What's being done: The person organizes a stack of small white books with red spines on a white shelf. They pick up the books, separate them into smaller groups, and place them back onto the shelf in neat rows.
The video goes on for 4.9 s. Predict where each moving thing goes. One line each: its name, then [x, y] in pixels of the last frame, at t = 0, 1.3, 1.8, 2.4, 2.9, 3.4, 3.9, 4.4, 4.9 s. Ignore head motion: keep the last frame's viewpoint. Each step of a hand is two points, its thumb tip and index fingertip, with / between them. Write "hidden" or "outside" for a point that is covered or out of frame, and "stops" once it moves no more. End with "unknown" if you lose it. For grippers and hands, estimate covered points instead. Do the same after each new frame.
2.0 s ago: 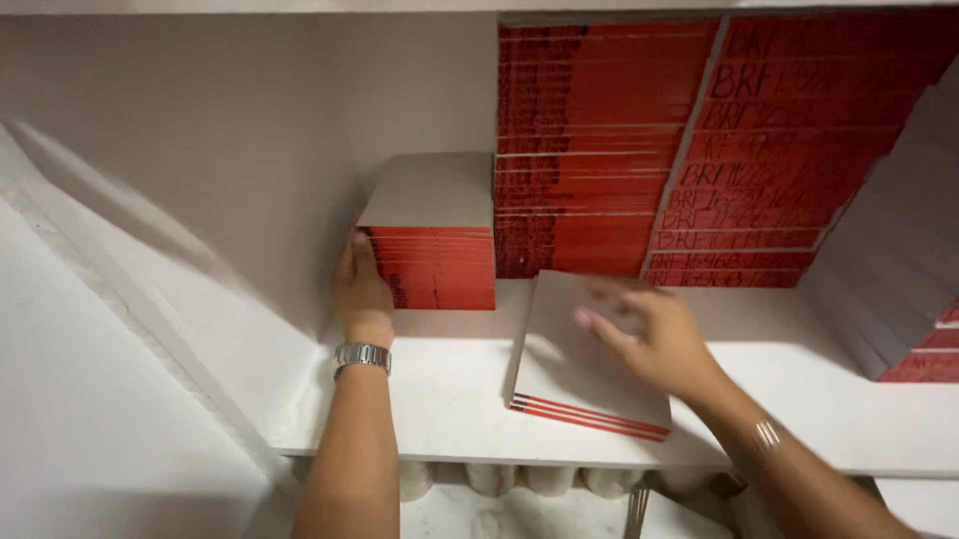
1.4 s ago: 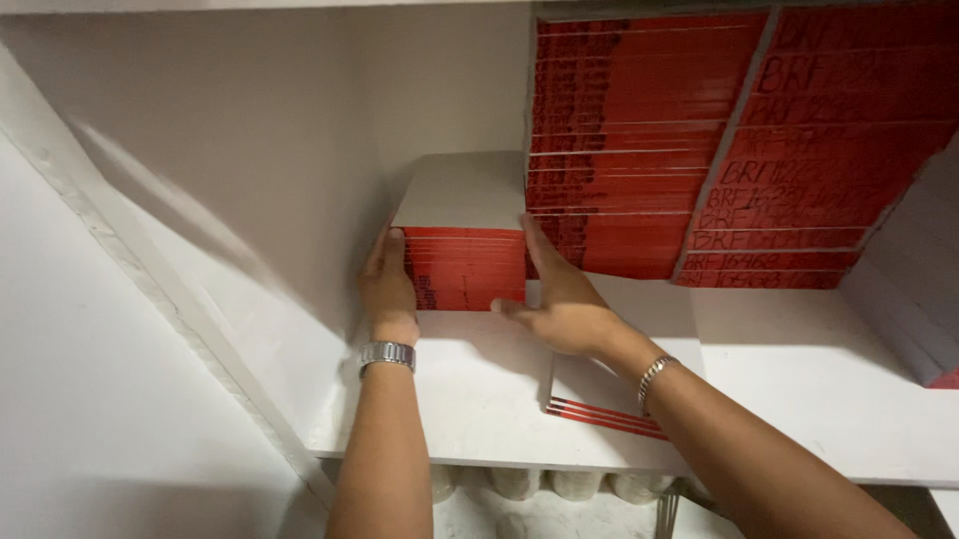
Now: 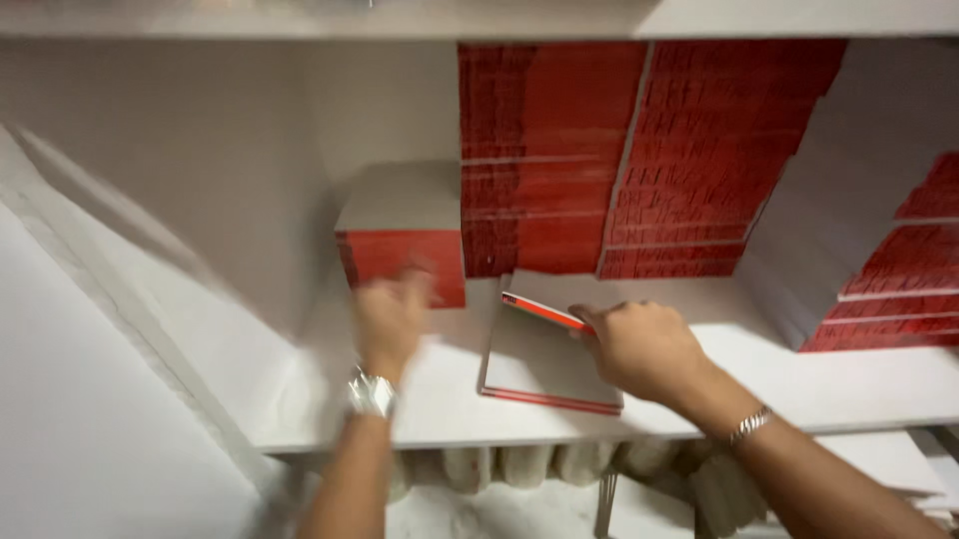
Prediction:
large white book with red spine: [557, 304] [389, 195] [409, 189] [388, 189] stops
large white book with red spine: [542, 361] [542, 361] [542, 361] [542, 361] [542, 361] [542, 361] [545, 328] [545, 306] [461, 217]
left hand: [430, 275]/[425, 311] [359, 200]/[309, 211] [376, 227]/[344, 203] [374, 215]/[339, 205] [361, 213]/[343, 200] [365, 214]/[344, 203] [372, 220]/[347, 207] [371, 213]/[346, 211] [344, 224]/[351, 208]
right hand: [583, 338]/[575, 319] [602, 342]/[597, 326] [599, 346]/[592, 333] [529, 327]/[523, 282] [440, 300]/[432, 229] [557, 430]/[525, 337] [554, 399]/[531, 331] [578, 339]/[550, 327] [504, 223]/[507, 220]

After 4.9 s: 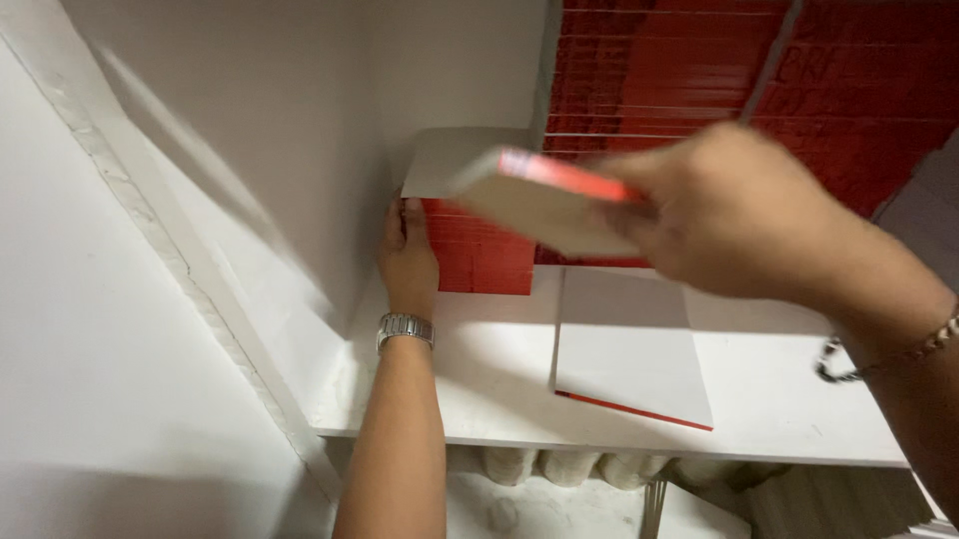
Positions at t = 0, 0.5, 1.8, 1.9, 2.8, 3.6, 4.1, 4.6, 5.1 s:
large white book with red spine: [554, 202] [453, 171] [486, 161] [486, 161] [486, 161] [486, 161] hidden hidden hidden
large white book with red spine: [629, 344] [629, 344] [629, 344] [629, 344] [669, 339] [721, 387] [535, 199] [486, 165] [494, 160]
left hand: [409, 203]/[414, 186] [432, 204]/[387, 194] [413, 195]/[399, 179] [414, 200]/[398, 191] [419, 189]/[399, 181] [639, 358]/[632, 362] [489, 219]/[496, 228] [453, 184]/[375, 184] [455, 179]/[395, 170]
right hand: [614, 211]/[612, 208] [469, 203]/[450, 190] [541, 204]/[590, 146] [551, 196]/[600, 177] [640, 435]/[621, 357] [670, 428]/[646, 401] [718, 329]/[691, 327] [714, 326]/[683, 334] [716, 327]/[683, 335]

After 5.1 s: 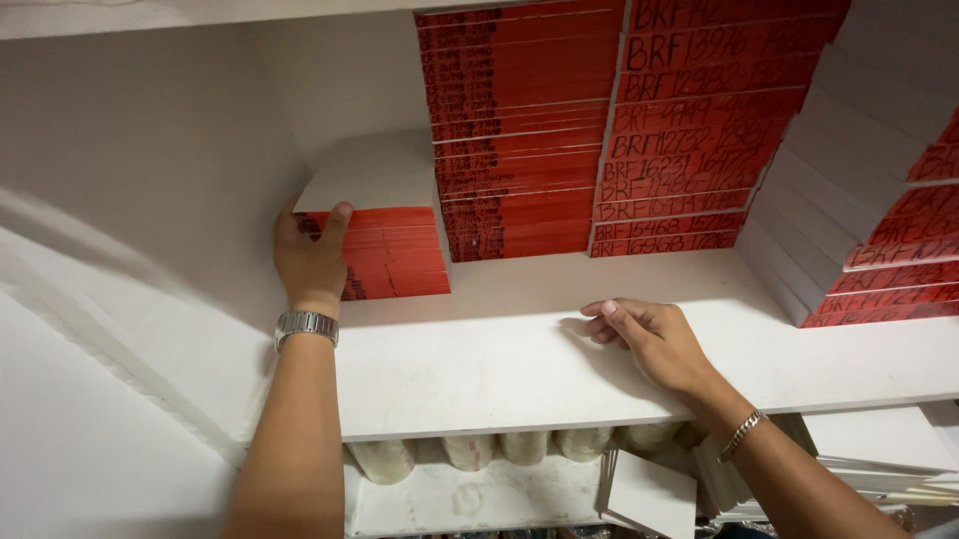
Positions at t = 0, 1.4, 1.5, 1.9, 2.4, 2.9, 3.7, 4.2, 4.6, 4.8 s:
bundle of small white books with red spines: hidden [892, 449] [892, 449] [892, 449] [882, 449] [877, 448] [889, 529] outside [857, 490] [708, 424]
left hand: [344, 195]/[294, 191] [503, 277]/[468, 202] [579, 303]/[553, 223] [846, 483]/[847, 493] [863, 442]/[776, 415] [842, 438]/[770, 417] [795, 483]/[807, 491] [794, 489]/[804, 529] [751, 453]/[780, 426] [617, 400]/[688, 395]
right hand: [606, 303]/[584, 313] [628, 387]/[611, 353] [645, 455]/[627, 409] [900, 512]/[895, 492] [911, 502]/[935, 439] [921, 517]/[935, 471] outside/[957, 537] outside [912, 523]/[821, 512] [750, 438]/[699, 402]

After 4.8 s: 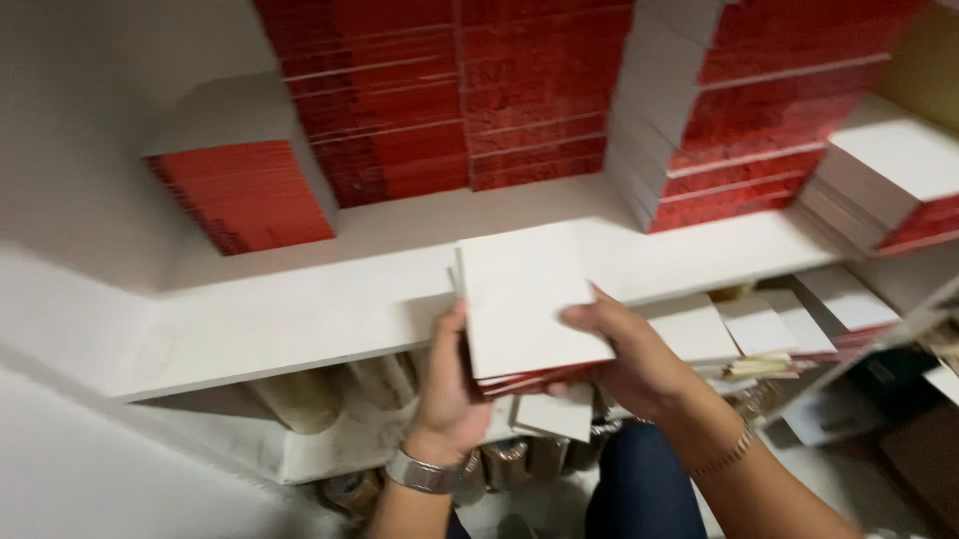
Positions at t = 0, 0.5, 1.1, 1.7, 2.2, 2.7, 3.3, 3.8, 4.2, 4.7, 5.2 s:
bundle of small white books with red spines: [530, 310] [320, 290] [279, 267] [276, 269] [288, 265] [295, 283] [278, 265] [274, 269] [275, 270] [293, 264] [341, 275]
small white book with red spine: hidden [348, 247] [329, 214] [326, 219] [243, 208] [243, 208] [243, 208] hidden hidden hidden hidden
small white book with red spine: hidden hidden hidden hidden hidden [295, 247] [390, 226] [360, 228] [359, 228] [356, 220] [356, 220]
left hand: [457, 300]/[524, 291] [300, 266]/[299, 282] [226, 257]/[264, 255] [211, 267]/[250, 256] [225, 262]/[263, 255] [257, 260]/[262, 270] [219, 257]/[249, 266] [219, 259]/[250, 265] [222, 259]/[252, 262] [242, 266]/[259, 264] [321, 257]/[312, 246]
right hand: [561, 316]/[536, 298] [426, 249]/[425, 250] [371, 226]/[410, 205] [382, 261]/[392, 221] [323, 200]/[343, 226] [351, 236]/[367, 246] [427, 213]/[435, 214] [376, 264]/[409, 221] [380, 265]/[405, 216] [371, 201]/[387, 228] [448, 234]/[453, 230]

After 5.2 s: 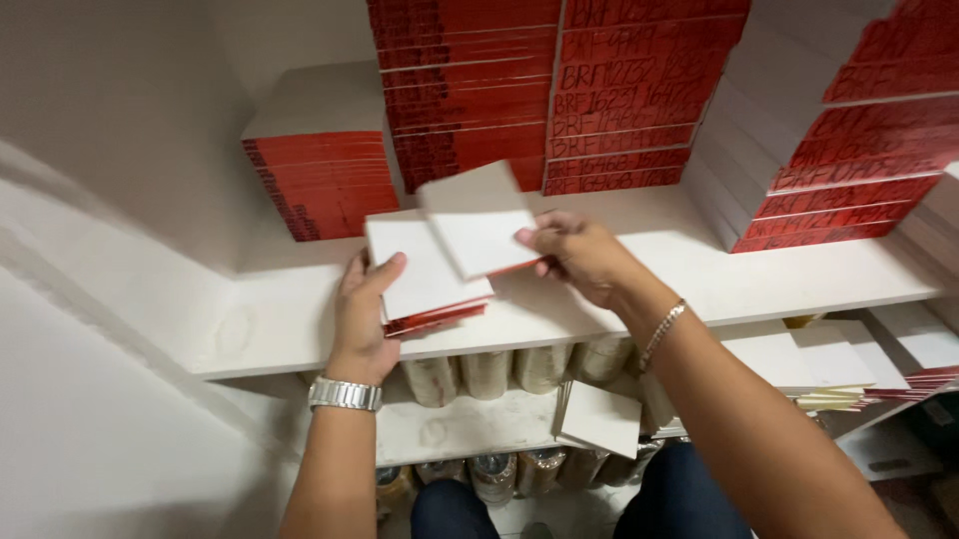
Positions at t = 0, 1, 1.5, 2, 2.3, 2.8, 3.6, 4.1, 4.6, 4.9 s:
bundle of small white books with red spines: [420, 274] [380, 254] [377, 253] [363, 247] [367, 230] [373, 232] [371, 230] [361, 238] [352, 231] [357, 228]
small white book with red spine: [481, 220] [508, 222] [503, 219] [500, 224] [502, 221] [501, 214] [503, 213] stops
left hand: [403, 255]/[389, 242] [342, 248]/[354, 250] [339, 249]/[355, 250] [325, 251]/[334, 237] [337, 232]/[345, 225] [342, 234]/[347, 226] [339, 235]/[342, 225] [329, 243]/[336, 234] [321, 235]/[327, 226] [326, 230]/[330, 219]
right hand: [522, 238]/[524, 233] [508, 258]/[528, 224] [500, 256]/[513, 229] [500, 255]/[507, 217] [505, 257]/[508, 221] [507, 249]/[506, 223] [484, 262]/[485, 218] [486, 249]/[488, 227] [467, 252]/[458, 235] [473, 254]/[466, 236]

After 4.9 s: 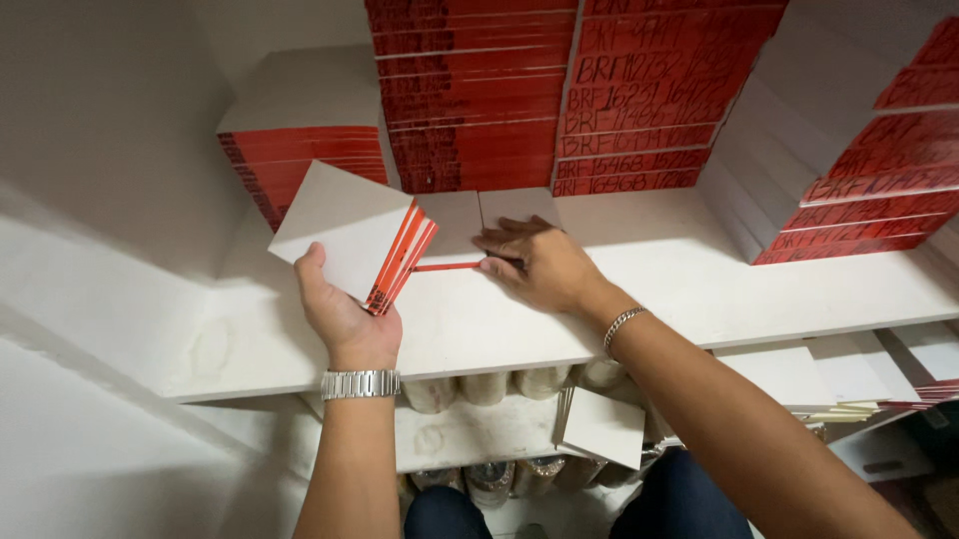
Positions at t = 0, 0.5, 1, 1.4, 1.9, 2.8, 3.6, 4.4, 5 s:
bundle of small white books with red spines: [352, 234] [355, 261] [405, 280] [398, 275] [398, 273] [392, 274] [390, 301] [352, 266] [354, 265]
small white book with red spine: hidden hidden [406, 262] [513, 203] [530, 224] [527, 228] [516, 205] stops
small white book with red spine: hidden hidden hidden hidden hidden hidden [424, 268] [457, 226] [442, 228]
left hand: [317, 237]/[322, 223] [320, 264]/[328, 251] [366, 246]/[361, 251] [351, 263]/[359, 262] [349, 266]/[356, 266] [340, 268]/[355, 257] [360, 261]/[358, 249] [310, 266]/[333, 269] [307, 265]/[336, 269]
right hand: [480, 264]/[471, 243] [523, 216]/[506, 188] [447, 253]/[461, 250] [550, 206]/[552, 205] [546, 266]/[565, 222] [533, 262]/[551, 232] [461, 245]/[472, 263] [480, 217]/[492, 210] [449, 258]/[471, 219]

